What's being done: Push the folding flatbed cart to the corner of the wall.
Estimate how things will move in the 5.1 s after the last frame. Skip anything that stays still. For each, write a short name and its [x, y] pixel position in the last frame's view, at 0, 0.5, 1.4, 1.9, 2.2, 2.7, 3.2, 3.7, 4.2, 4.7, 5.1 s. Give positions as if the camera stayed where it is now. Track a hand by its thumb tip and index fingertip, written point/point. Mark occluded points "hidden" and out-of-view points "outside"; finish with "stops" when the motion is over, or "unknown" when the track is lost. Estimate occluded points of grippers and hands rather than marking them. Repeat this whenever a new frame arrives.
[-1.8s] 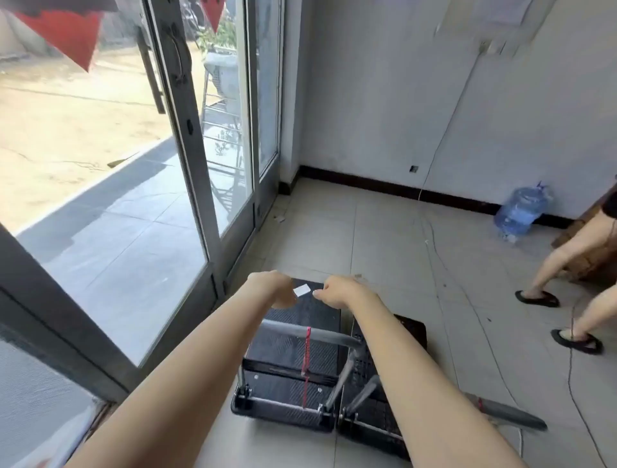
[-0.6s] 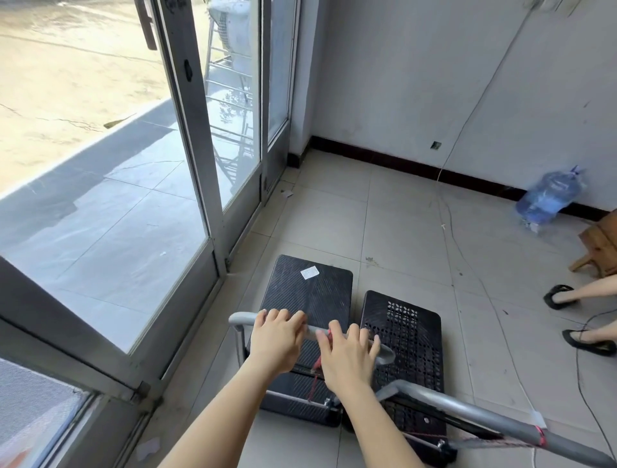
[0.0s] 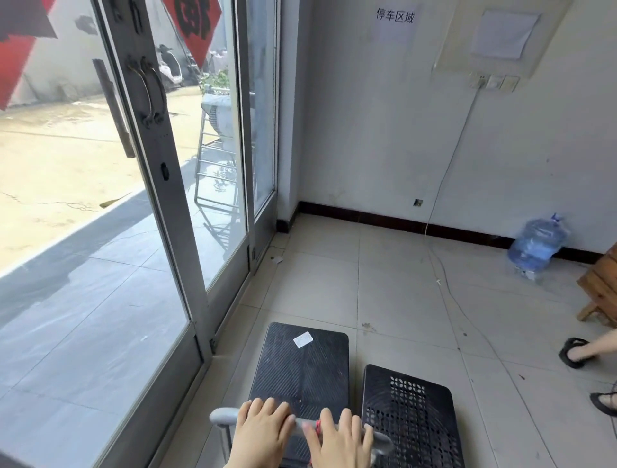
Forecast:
folding flatbed cart with solid black deck: [301, 396] [306, 327] [326, 246] [328, 223] [330, 214] [331, 209] [333, 212] [335, 226] stops
left hand: [288, 421]/[277, 420] [300, 326]/[291, 322] [321, 202]/[318, 214] [328, 181]/[327, 184] [328, 168]/[327, 173] [334, 158]/[332, 165] [339, 160]/[337, 166] [340, 151]/[338, 152] [336, 106]/[334, 109] [337, 113]/[336, 116] [365, 142]/[363, 145]
right hand: [303, 438]/[323, 443] [307, 332]/[320, 340] [331, 213]/[337, 220] [335, 180]/[340, 189] [337, 168]/[340, 179] [341, 151]/[346, 164] [346, 150]/[351, 163] [347, 152]/[352, 154] [345, 107]/[350, 113] [351, 116]/[358, 125] [382, 144]/[389, 155]

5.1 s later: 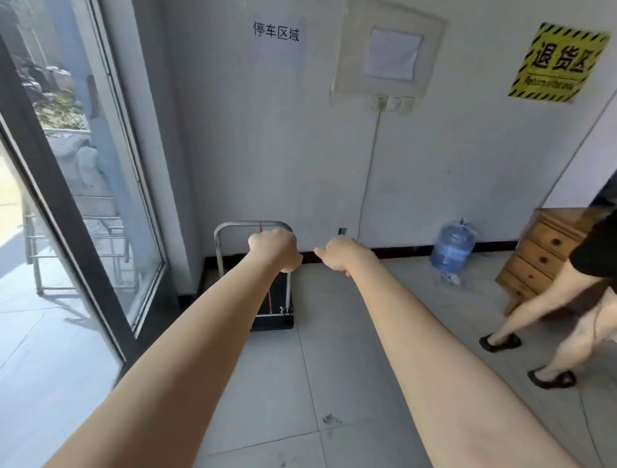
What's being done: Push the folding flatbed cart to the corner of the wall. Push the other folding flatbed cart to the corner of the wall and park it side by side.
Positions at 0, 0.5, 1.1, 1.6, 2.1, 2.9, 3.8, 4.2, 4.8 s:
folding flatbed cart with perforated black deck: hidden outside outside outside outside outside [363, 370] [347, 332] [335, 290]
left hand: [291, 253]/[286, 252] outside outside outside unknown
right hand: [318, 247]/[332, 260] outside outside outside outside outside [429, 338]/[427, 341] [393, 280]/[394, 287] [375, 231]/[375, 236]

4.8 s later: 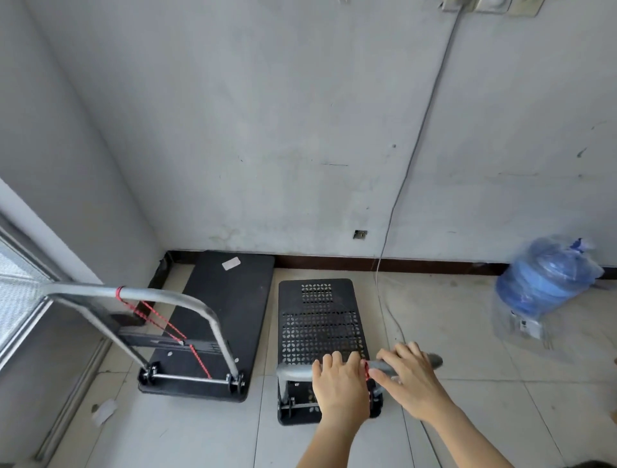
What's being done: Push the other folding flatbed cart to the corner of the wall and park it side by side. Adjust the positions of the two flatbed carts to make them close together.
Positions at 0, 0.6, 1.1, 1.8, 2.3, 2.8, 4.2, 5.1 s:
folding flatbed cart with perforated black deck: [324, 343] [322, 317] [320, 319] [320, 319] [320, 319] [320, 319] [318, 318] [285, 324]
left hand: [361, 360]/[358, 370] [350, 308]/[345, 307] [172, 214]/[181, 224] [65, 277]/[83, 283] [89, 280]/[97, 287] [94, 269]/[101, 275] [344, 322]/[340, 307] [298, 325]/[295, 320]
right hand: [372, 367]/[376, 360] [363, 303]/[368, 294] [246, 207]/[263, 214] [107, 281]/[127, 278] [117, 288]/[130, 290] [119, 276]/[141, 277] [359, 300]/[362, 302] [312, 315]/[319, 324]

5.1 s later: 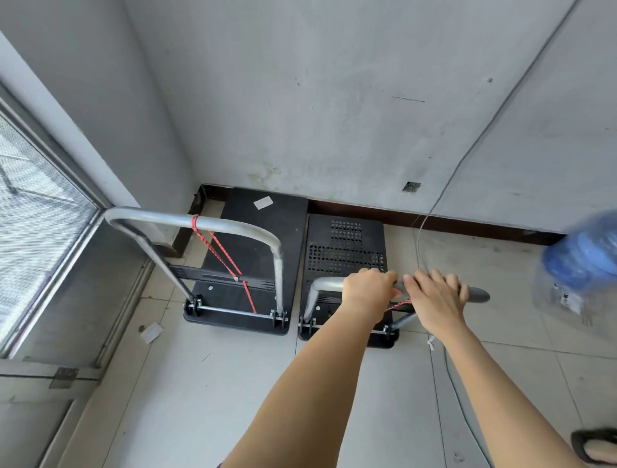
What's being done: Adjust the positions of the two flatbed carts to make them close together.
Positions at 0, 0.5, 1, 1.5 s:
folding flatbed cart with perforated black deck: [345, 275] [333, 277] [330, 276] [349, 277]
left hand: [395, 284]/[387, 277] [376, 279]/[370, 272] [374, 276]/[370, 266] [354, 236]/[353, 226]
right hand: [410, 274]/[412, 283] [394, 274]/[396, 282] [390, 274]/[395, 277] [377, 252]/[390, 256]

